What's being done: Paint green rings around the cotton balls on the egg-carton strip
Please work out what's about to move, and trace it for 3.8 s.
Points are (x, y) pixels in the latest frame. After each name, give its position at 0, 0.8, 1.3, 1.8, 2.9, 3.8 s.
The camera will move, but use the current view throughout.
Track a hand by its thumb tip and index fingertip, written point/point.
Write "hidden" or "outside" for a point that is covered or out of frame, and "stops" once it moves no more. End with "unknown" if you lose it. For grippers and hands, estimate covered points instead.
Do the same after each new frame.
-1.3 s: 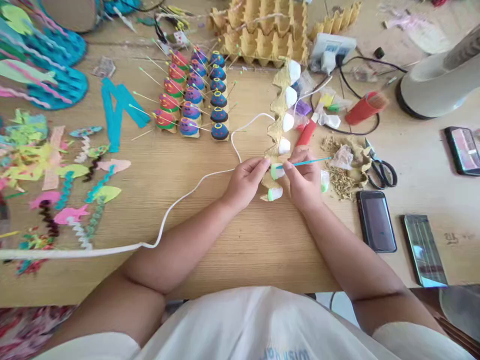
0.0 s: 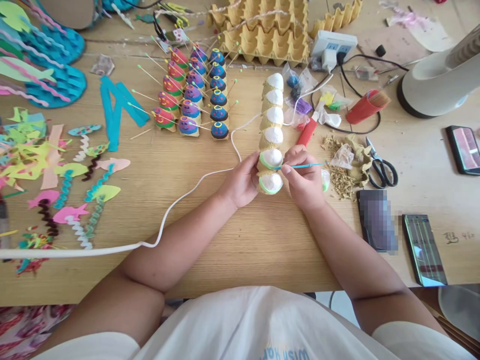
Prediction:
left hand: (262, 149)/(276, 148) (261, 145)/(271, 153) (260, 144)/(271, 154) (262, 145)/(270, 156) (257, 149)/(269, 152) (260, 151)/(273, 155)
right hand: (280, 168)/(285, 169) (276, 169)/(283, 171) (277, 168)/(284, 170) (281, 168)/(286, 170) (278, 165)/(274, 164) (279, 165)/(278, 171)

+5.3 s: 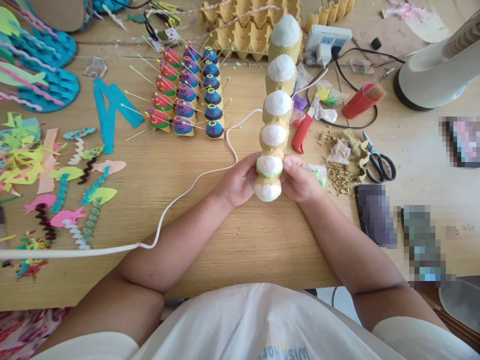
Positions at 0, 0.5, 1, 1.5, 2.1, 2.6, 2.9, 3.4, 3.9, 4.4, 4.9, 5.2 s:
egg-carton strip with white balls: (276, 118) (278, 119) (278, 119) (272, 119) (270, 121) (268, 122) (270, 124) (275, 127) stops
left hand: (260, 149)/(269, 156) (262, 150)/(269, 158) (262, 152)/(269, 157) (259, 150)/(266, 155) (258, 151)/(267, 154) (251, 147)/(259, 154) stops
right hand: (285, 160)/(280, 168) (285, 156)/(280, 170) (286, 155)/(277, 167) (286, 154)/(279, 164) (287, 154)/(276, 164) (280, 151)/(279, 157) (291, 150)/(295, 151) (290, 156)/(291, 163) (289, 157)/(291, 163) stops

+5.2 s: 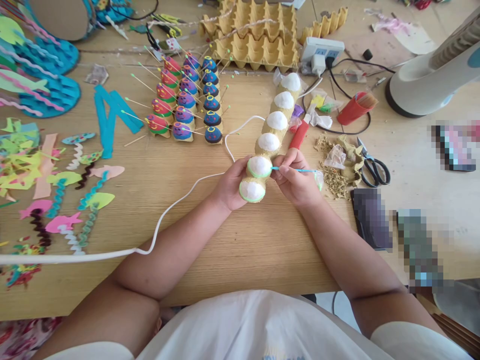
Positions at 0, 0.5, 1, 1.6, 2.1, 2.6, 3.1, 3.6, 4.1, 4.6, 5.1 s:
egg-carton strip with white balls: (272, 135) (272, 135) (264, 128) (266, 123) (268, 125) (269, 125) (265, 124) (263, 128) (267, 128) (265, 132) (266, 137)
thin blue brush tool: (293, 169) (293, 169) (295, 167) (301, 174) (300, 173) (300, 172) (299, 172) (289, 169) (293, 167) (301, 166) (295, 165)
left hand: (252, 154)/(255, 163) (251, 155)/(254, 162) (247, 152)/(255, 158) (255, 154)/(265, 159) (256, 153)/(264, 159) (256, 154)/(264, 159) (254, 153)/(264, 156) (250, 149)/(262, 153) (258, 162)/(262, 152) (255, 161)/(257, 157) (254, 163)/(257, 155)
right hand: (283, 164)/(287, 168) (282, 164)/(287, 168) (288, 152)/(278, 167) (280, 159)/(276, 172) (280, 158)/(280, 171) (280, 157)/(280, 171) (282, 158)/(276, 168) (270, 166)/(270, 163) (275, 160)/(274, 158) (288, 153)/(290, 154) (275, 164)/(280, 161)

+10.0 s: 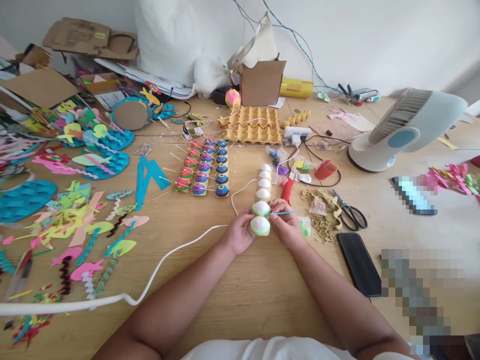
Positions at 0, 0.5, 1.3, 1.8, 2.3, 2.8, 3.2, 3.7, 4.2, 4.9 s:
left hand: (256, 214)/(258, 205) (256, 215)/(257, 208) (257, 216)/(260, 211) (257, 215)/(257, 211) (256, 215)/(257, 212) (258, 216)/(258, 212) (258, 216)/(258, 212) (259, 217)/(258, 214) (259, 218)/(258, 216) (257, 219)/(258, 218)

